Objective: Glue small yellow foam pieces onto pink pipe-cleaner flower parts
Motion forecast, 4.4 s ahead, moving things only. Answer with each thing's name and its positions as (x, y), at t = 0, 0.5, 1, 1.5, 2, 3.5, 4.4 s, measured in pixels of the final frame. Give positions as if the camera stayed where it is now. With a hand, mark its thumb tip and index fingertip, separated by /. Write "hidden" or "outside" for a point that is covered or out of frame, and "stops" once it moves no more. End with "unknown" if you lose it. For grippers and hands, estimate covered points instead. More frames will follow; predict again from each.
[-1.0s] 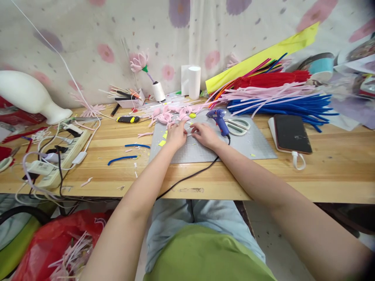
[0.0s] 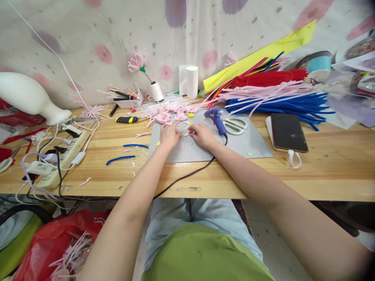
short pink pipe-cleaner piece: (184, 134) (146, 125) (146, 126) (146, 126) (146, 127) (142, 135) (150, 133)
left hand: (178, 134)/(180, 122) (151, 126)/(145, 117) unknown
right hand: (191, 134)/(187, 131) (193, 135)/(187, 130) (197, 134)/(189, 127) (168, 133)/(167, 127) (165, 133)/(164, 129) (175, 138)/(170, 135) (174, 136)/(170, 134)

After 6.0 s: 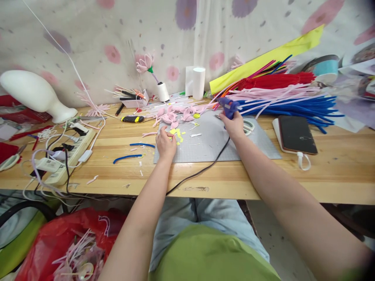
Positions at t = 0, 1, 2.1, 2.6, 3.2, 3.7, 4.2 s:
blue hot glue gun: (229, 107) (197, 131) (197, 132) (198, 131) (222, 114) (220, 112) (219, 118)
short pink pipe-cleaner piece: (171, 136) (175, 135) (175, 136) (175, 136) (165, 134) (156, 126) (154, 124)
left hand: (173, 137)/(168, 127) (173, 138)/(171, 127) (174, 137)/(172, 126) (174, 137)/(172, 126) (169, 135)/(163, 127) (160, 133)/(154, 129) (159, 126)/(152, 122)
right hand: (216, 115)/(218, 115) (191, 138)/(194, 137) (191, 138)/(193, 136) (192, 138)/(193, 135) (213, 119)/(216, 123) (214, 118)/(219, 118) (219, 111)/(229, 100)

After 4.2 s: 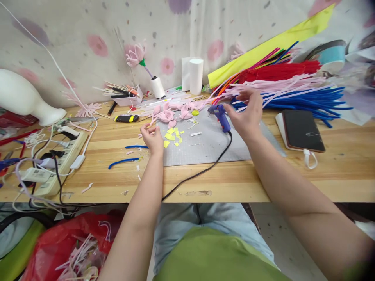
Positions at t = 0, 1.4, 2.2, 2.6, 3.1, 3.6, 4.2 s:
short pink pipe-cleaner piece: (151, 123) (178, 133) (182, 132) stops
left hand: (156, 126)/(148, 122) (179, 131)/(172, 127) (186, 132)/(171, 121) (187, 134)/(176, 123) (186, 133)/(176, 129) (186, 135)/(178, 126) (187, 135)/(179, 128)
right hand: (221, 108)/(231, 95) (185, 129)/(193, 123) (189, 131)/(197, 125) (189, 134)/(194, 127) stops

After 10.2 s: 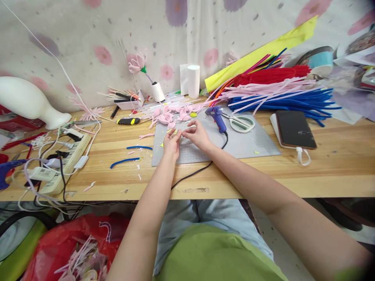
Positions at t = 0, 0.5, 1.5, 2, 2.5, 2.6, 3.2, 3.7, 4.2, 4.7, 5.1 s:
blue hot glue gun: (217, 116) (217, 116) (217, 116) (217, 116) (217, 107) (203, 120) (198, 129) stops
left hand: (181, 131)/(175, 130) (182, 132)/(176, 130) (183, 132)/(171, 132) stops

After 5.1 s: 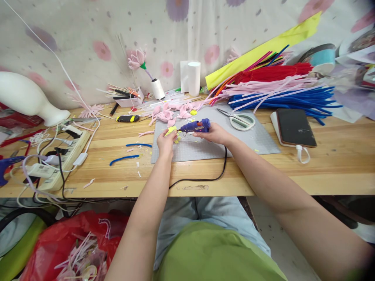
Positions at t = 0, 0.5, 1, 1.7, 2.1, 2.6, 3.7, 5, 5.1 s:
blue hot glue gun: (197, 126) (205, 120) (215, 113) stops
short pink pipe-cleaner piece: (175, 131) (173, 132) (174, 132) (174, 132) (173, 131) (171, 126) (193, 127) (193, 134) (194, 134)
left hand: (176, 131)/(169, 129) (174, 131)/(166, 130) (175, 130)/(164, 130) (175, 131)/(163, 130) (174, 129)/(163, 128) (175, 124)/(165, 118) (196, 123)/(185, 115) (195, 137)/(189, 120) (194, 135)/(189, 120)
right hand: (191, 135)/(195, 133) (198, 129)/(205, 131) (206, 120)/(213, 123) (208, 118)/(213, 118) (209, 120)/(218, 110) (225, 105)/(238, 93) (192, 131)/(197, 129) (231, 120)/(236, 119) (232, 118)/(236, 118)

